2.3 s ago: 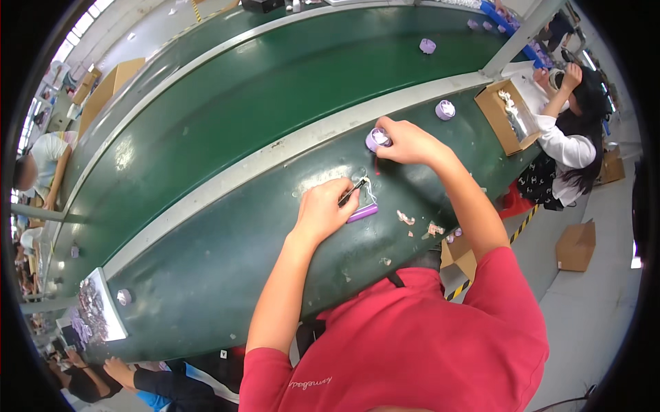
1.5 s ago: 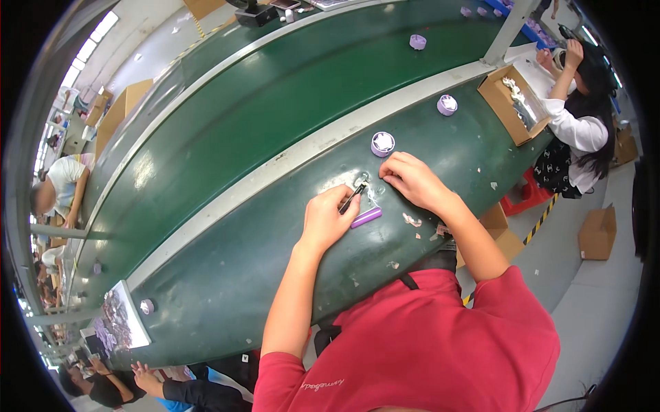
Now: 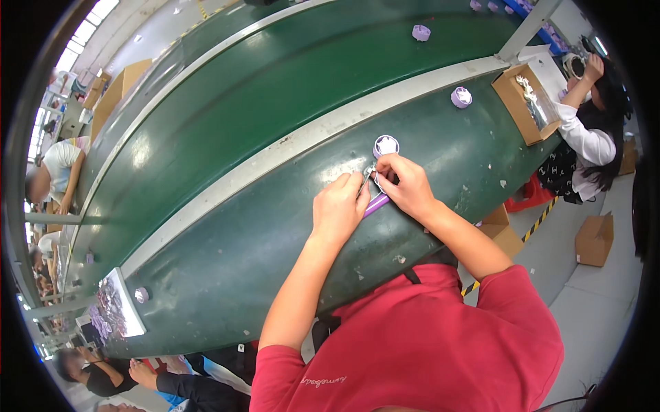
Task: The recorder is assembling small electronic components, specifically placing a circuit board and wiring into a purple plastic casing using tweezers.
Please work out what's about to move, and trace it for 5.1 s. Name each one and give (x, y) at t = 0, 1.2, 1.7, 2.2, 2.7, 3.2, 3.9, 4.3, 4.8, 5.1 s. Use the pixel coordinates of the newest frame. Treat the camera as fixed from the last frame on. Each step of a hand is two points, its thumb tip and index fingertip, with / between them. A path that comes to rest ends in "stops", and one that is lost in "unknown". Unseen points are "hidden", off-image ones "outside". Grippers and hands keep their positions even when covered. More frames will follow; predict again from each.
round purple casing with white fan: (386, 147) (387, 146) (387, 146) (387, 145) (388, 147) (388, 147) (388, 145) (388, 146) (376, 149) (362, 157)
right hand: (377, 174)/(380, 166) (375, 174)/(373, 143) (374, 172)/(373, 140) (373, 173)/(372, 142) (375, 174)/(371, 147) (375, 177)/(370, 150) (375, 175)/(370, 150) (374, 175)/(372, 154) (379, 168)/(378, 156) (380, 166)/(383, 150)

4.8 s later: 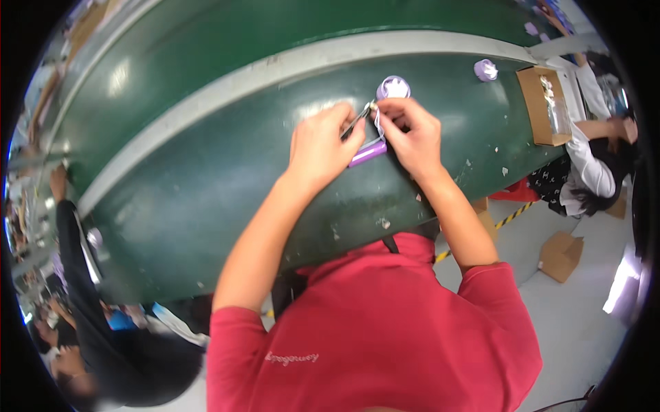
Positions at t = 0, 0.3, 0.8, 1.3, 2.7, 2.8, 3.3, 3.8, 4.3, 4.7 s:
circuit board with wired purple battery: (357, 121) (361, 118) (372, 115) (381, 113) (374, 113) (374, 113) (374, 110) (370, 109) (348, 117) (357, 125)
left hand: (361, 124)/(347, 123) (363, 122)/(349, 123) (368, 123)/(353, 123) (367, 129)/(358, 123) (367, 126)/(356, 120) (364, 126)/(356, 120) (361, 127)/(351, 126) (359, 126)/(349, 121) (350, 125)/(359, 111) (341, 131)/(350, 113)
right hand: (377, 116)/(379, 102) (380, 114)/(387, 97) (385, 114)/(396, 104) (384, 117)/(396, 110) (383, 117)/(397, 109) (382, 116)/(397, 108) (382, 116)/(397, 108) (385, 114)/(397, 105) (375, 114)/(379, 104) (370, 135)/(375, 116)

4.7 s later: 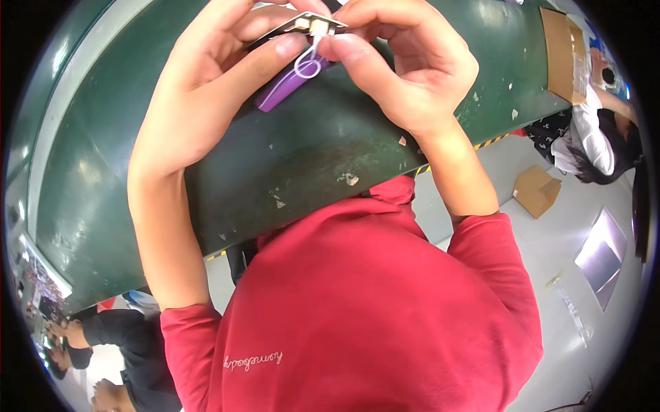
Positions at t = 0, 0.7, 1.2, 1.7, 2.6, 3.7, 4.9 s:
circuit board with wired purple battery: (301, 27) (304, 34) (305, 24) (283, 15) (277, 28) (316, 16) (324, 20)
left hand: (273, 40)/(290, 8) (267, 53)/(275, 11) (273, 36)/(287, 4) (279, 18)/outside (301, 16)/(284, 15) (312, 26)/(290, 18) (320, 25)/(304, 15)
right hand: (326, 42)/(339, 7) (331, 39)/(344, 16) (332, 35)/(346, 10) (349, 14)/outside (343, 10)/outside (345, 6)/outside (345, 11)/(377, 3)

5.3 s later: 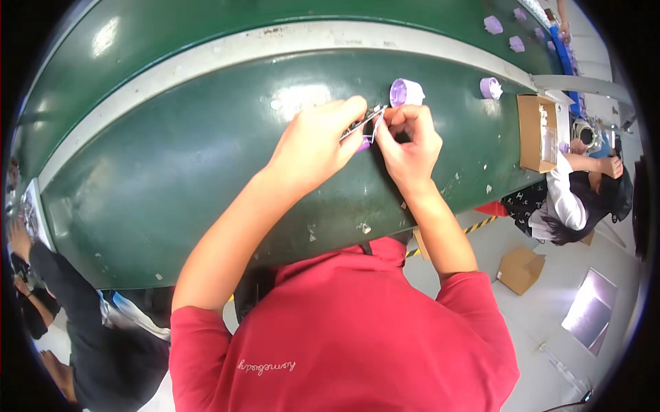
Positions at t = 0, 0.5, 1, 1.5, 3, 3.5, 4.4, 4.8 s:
round purple casing with white fan: (406, 94) (401, 94) (406, 107) (462, 83) (273, 8) (382, 75) (431, 111) (431, 111)
circuit board with wired purple battery: (363, 122) (357, 123) (355, 114) (382, 117) (376, 141) (341, 125) (335, 140) (358, 139)
left hand: (362, 131)/(354, 117) (354, 127)/(349, 117) (358, 114)/(349, 104) (379, 119)/(375, 106) (375, 139)/(371, 126) (348, 129)/(338, 118) (343, 142)/(335, 135) (366, 141)/(359, 136)
right hand: (375, 117)/(392, 116) (371, 117)/(384, 116) (399, 103)/(419, 77) (449, 91)/(464, 71) outside/(238, 9) (388, 62)/(374, 84) (459, 149)/(457, 128) (415, 147)/(417, 137)

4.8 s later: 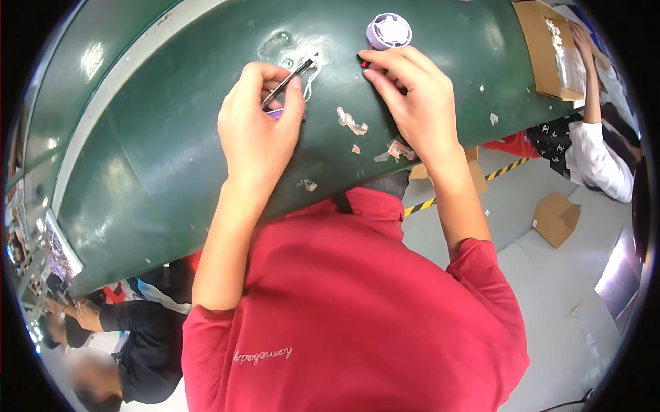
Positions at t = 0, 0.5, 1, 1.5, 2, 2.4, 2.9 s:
round purple casing with white fan: (389, 32) (391, 30) (391, 34) (388, 32) (386, 32) (388, 31) (409, 28)
circuit board with wired purple battery: (286, 83) (332, 74) (341, 78) (341, 76) (342, 77) (343, 77) (352, 93)
left hand: (298, 82)/(285, 80) (333, 75)/(323, 74) (336, 78)/(326, 79) (342, 80)/(329, 83) (338, 78)/(327, 80) (342, 80)/(330, 82) (352, 95)/(341, 94)
right hand: (370, 75)/(368, 62) (363, 63)/(368, 54) (363, 63)/(369, 55) (366, 63)/(372, 55) (360, 68)/(369, 60) (362, 68)/(371, 60) (397, 46)/(387, 6)

